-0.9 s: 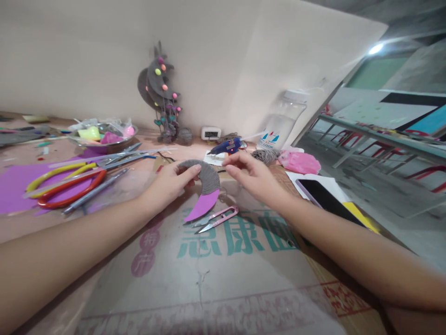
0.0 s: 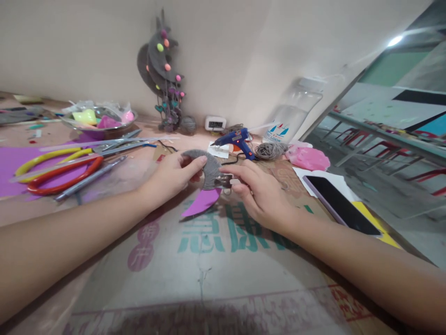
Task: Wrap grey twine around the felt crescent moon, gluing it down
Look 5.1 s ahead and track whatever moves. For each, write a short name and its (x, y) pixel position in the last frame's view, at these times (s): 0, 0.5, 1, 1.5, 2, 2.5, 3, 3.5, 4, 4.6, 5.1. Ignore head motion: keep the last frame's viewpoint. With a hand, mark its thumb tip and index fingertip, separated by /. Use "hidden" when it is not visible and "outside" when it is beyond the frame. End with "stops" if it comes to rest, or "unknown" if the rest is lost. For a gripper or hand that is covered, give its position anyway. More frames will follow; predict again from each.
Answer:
purple felt crescent partly wrapped in grey twine: (210, 179) (211, 177) (211, 176) (211, 176) (212, 177) (213, 177) (212, 179) (212, 178) (213, 178) (216, 178) (227, 171)
small pink thread snips: (231, 181) (222, 186) (222, 186) (221, 187) (220, 189) (220, 190) (220, 190) (223, 188) (219, 191) (247, 172) (259, 163)
left hand: (209, 158)/(203, 172) (207, 158)/(203, 171) (206, 157)/(202, 173) (209, 156)/(203, 171) (209, 158)/(204, 170) (209, 160)/(204, 174) (210, 160)/(205, 173) (209, 159)/(205, 172) (210, 160)/(206, 172) (211, 158)/(207, 170) (221, 175)/(212, 182)
right hand: (233, 184)/(221, 170) (225, 189)/(217, 178) (225, 190)/(218, 180) (223, 190)/(218, 181) (222, 192)/(217, 182) (222, 194)/(217, 182) (224, 194)/(218, 182) (223, 195)/(218, 180) (223, 196)/(218, 184) (229, 175)/(228, 166) (235, 165)/(236, 174)

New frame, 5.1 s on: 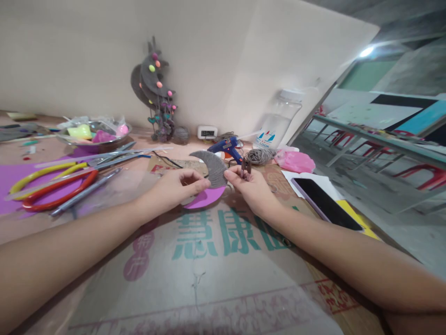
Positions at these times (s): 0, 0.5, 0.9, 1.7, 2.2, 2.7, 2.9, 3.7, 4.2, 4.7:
purple felt crescent partly wrapped in grey twine: (217, 178) (216, 181) (212, 187) (208, 191) (208, 188) (211, 186) (210, 187) (210, 193) stops
small pink thread snips: (246, 169) (245, 169) (239, 175) (234, 182) (235, 178) (243, 165) (239, 176) (221, 184) stops
left hand: (211, 182)/(204, 189) (198, 166)/(196, 178) (208, 179)/(203, 187) (202, 168)/(198, 189) (202, 168)/(201, 158) (206, 185)/(212, 168) (205, 187)/(214, 169) (205, 192)/(217, 171) (205, 193)/(217, 172) (205, 196)/(219, 175)
right hand: (225, 172)/(226, 180) (224, 174)/(226, 181) (219, 179)/(219, 184) (215, 185)/(220, 193) (216, 182)/(220, 190) (228, 170)/(225, 173) (232, 176)/(225, 160) (225, 187)/(219, 179) stops

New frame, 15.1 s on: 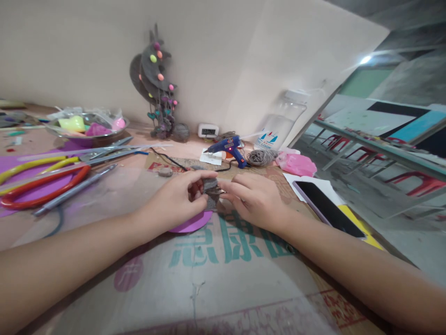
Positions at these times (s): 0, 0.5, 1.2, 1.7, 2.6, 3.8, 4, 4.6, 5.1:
small pink thread snips: (221, 192) (220, 191) (218, 192) (225, 189) (217, 189) (215, 192) (228, 188) (243, 182) (243, 182)
left hand: (204, 197)/(218, 176) (204, 197)/(218, 175) (204, 198)/(219, 177) (205, 197)/(219, 176) (204, 198)/(219, 177) (204, 197)/(219, 179) (207, 198)/(221, 177) (214, 184)/(208, 170) unknown
right hand: (226, 194)/(220, 187) (226, 193)/(220, 187) (224, 195)/(220, 188) (225, 192)/(220, 184) (225, 194)/(221, 189) (228, 196)/(222, 191) (225, 195)/(222, 181) (223, 180)/(227, 190) (224, 179)/(228, 189)

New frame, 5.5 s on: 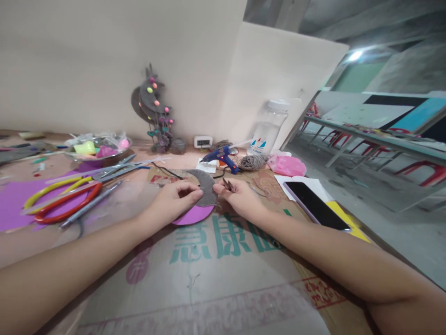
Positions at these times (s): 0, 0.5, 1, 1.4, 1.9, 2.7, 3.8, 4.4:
small pink thread snips: (228, 186) (229, 186) (229, 187) (229, 187) (228, 188) (232, 186) (224, 200) (220, 199)
left hand: (202, 191)/(200, 199) (193, 180)/(192, 193) (198, 181)/(197, 196) (203, 193)/(199, 201) (205, 195)/(199, 201) (206, 201)/(208, 189) (207, 206)/(211, 189) (206, 207)/(210, 189)
right hand: (212, 186)/(220, 195) (212, 186)/(219, 195) (211, 186)/(217, 194) (211, 187)/(217, 195) (211, 189)/(215, 196) (213, 187)/(219, 195) (225, 203)/(216, 192) (229, 199)/(217, 192)

